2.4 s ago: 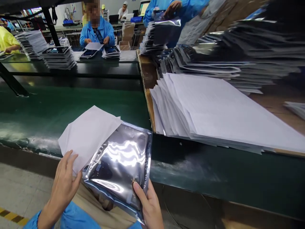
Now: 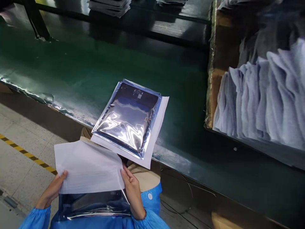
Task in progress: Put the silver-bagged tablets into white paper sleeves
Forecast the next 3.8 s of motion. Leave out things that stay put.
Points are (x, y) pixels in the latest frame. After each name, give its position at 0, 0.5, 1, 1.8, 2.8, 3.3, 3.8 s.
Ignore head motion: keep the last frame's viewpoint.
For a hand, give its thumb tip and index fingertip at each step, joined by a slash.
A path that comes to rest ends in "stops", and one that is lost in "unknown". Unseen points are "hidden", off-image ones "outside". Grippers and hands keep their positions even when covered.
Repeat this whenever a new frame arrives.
white paper sleeve: (90, 167) (90, 175) (96, 165) (97, 171) (94, 178) (96, 184) (85, 171)
silver-bagged tablet: (93, 202) (92, 208) (97, 192) (100, 199) (101, 196) (100, 195) hidden
right hand: (122, 169)/(120, 162) (119, 185)/(117, 178) (118, 192)/(117, 179) (121, 195)/(121, 186) (120, 163)/(118, 161) (127, 179)/(123, 176) (114, 171)/(112, 163)

